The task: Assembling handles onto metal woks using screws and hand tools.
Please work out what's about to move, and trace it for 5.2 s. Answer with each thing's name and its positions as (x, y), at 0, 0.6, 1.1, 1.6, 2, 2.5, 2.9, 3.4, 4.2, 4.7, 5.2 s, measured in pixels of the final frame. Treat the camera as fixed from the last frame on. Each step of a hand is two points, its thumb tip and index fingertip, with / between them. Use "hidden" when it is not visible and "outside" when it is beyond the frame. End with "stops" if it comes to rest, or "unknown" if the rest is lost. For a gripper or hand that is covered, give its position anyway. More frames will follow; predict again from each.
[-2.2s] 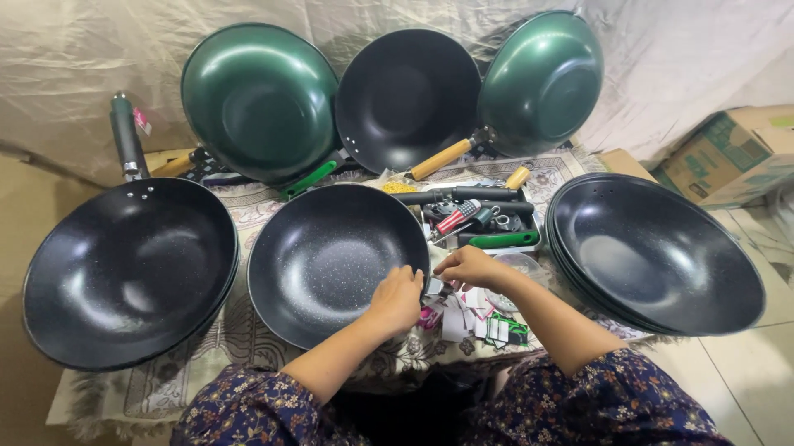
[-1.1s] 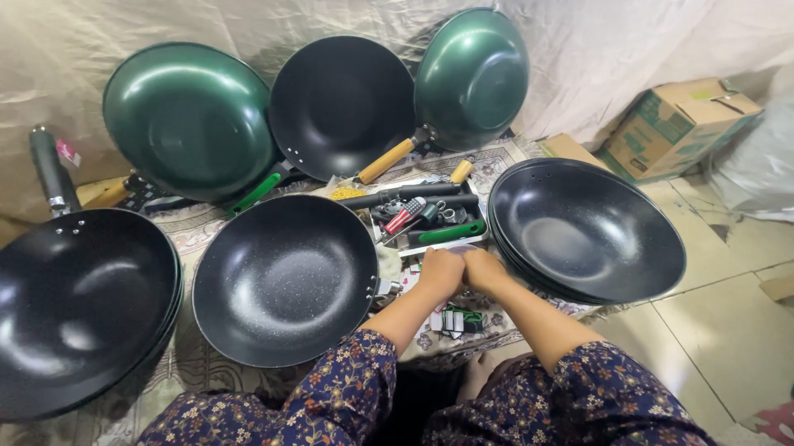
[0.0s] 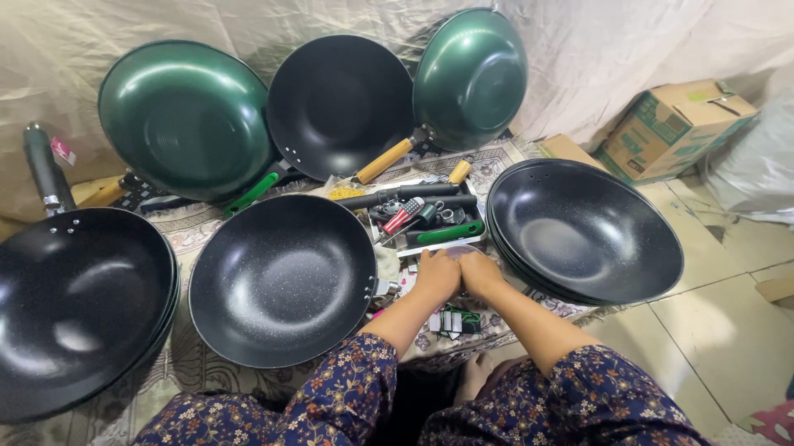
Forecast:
black speckled wok with metal handle bracket: (283, 281) (283, 281) (283, 281) (283, 281) (283, 281) (283, 281) (284, 283) (284, 284) (239, 261) (233, 263) (233, 262)
small metal nut: hidden hidden hidden (386, 255) (354, 259) (354, 260) (369, 250) (368, 247) (307, 230) stops
left hand: (460, 273)/(454, 281) (461, 275)/(455, 281) (443, 266)/(444, 264) (385, 257)/(384, 254) (354, 260)/(357, 260) (351, 265)/(355, 264) (376, 307)/(370, 283) (372, 308)/(370, 284) (293, 264)/(301, 241) stops
right hand: (464, 268)/(464, 274) (462, 268)/(463, 274) (451, 257)/(456, 258) (390, 260)/(392, 255) (355, 262)/(354, 258) (356, 260)/(356, 254) (370, 251)/(371, 246) (370, 247)/(371, 242) (307, 236)/(305, 228) (304, 241)/(298, 236) (308, 240)/(303, 239)

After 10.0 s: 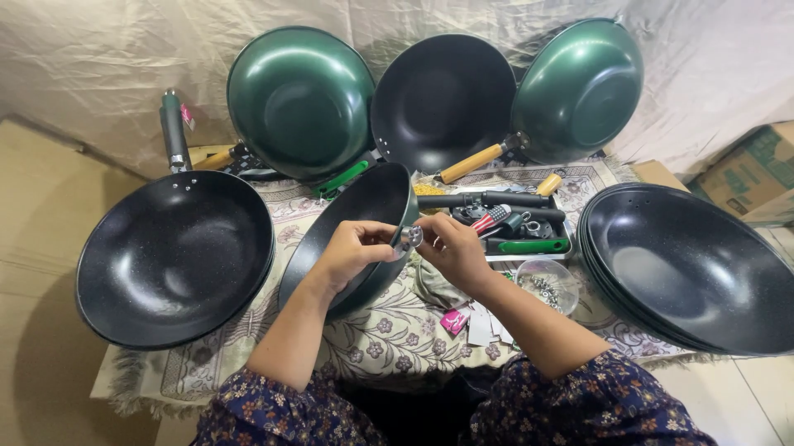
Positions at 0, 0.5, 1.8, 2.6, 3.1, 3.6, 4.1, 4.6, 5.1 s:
black speckled wok with metal handle bracket: (350, 242) (349, 242) (352, 244) (360, 250) (371, 260) (367, 265) (367, 264) (368, 274) (366, 276)
left hand: (402, 257)/(409, 235) (402, 259)/(408, 235) (413, 262)/(416, 227) (432, 272)/(431, 242) (461, 292)/(447, 266) (458, 300)/(444, 270) (451, 298)/(443, 277) (444, 358)/(448, 297) (450, 306)/(449, 278)
right hand: (415, 239)/(414, 228) (416, 234)/(412, 233) (417, 235)/(423, 237) (436, 242)/(440, 244) (452, 252)/(457, 251) (452, 260)/(457, 255) (444, 274)/(451, 255) (448, 249)/(447, 229) (452, 256)/(466, 247)

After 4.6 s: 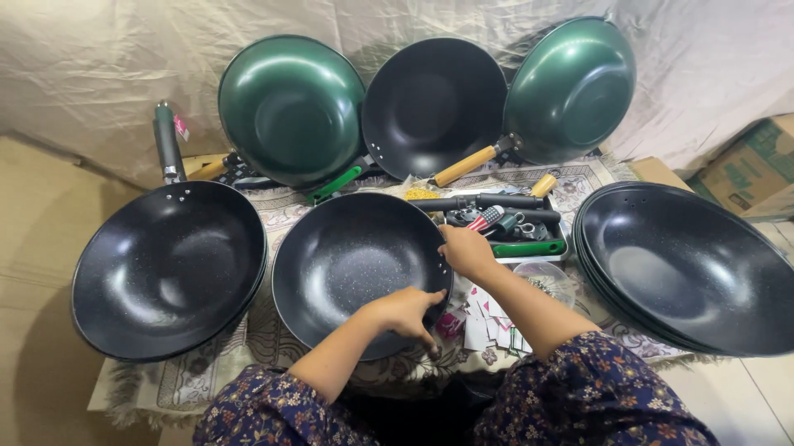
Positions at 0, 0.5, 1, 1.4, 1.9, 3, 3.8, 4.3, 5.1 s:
black speckled wok with metal handle bracket: (362, 275) (361, 277) (362, 282) (364, 284) (365, 281) (373, 295) (379, 294) stops
screwdriver with red flag-pattern handle: (484, 221) (484, 221) (484, 221) (484, 221) (484, 221) (484, 221) (464, 226) (475, 218) (371, 241)
left hand: (437, 357)/(442, 297) (444, 306)/(443, 278) (450, 339)/(439, 292) (445, 346)/(437, 298) (385, 269)/(377, 241) (323, 239)/(307, 234) (314, 232)/(314, 228) (311, 238)/(310, 234) (322, 225)/(328, 211)
right hand: (442, 249)/(441, 229) (446, 255)/(460, 247) (449, 271)/(461, 275) (441, 263)/(447, 233) (440, 242)/(437, 211) (464, 225)/(453, 216) (481, 237)/(467, 223) (494, 225)/(486, 213) (381, 259)/(380, 243)

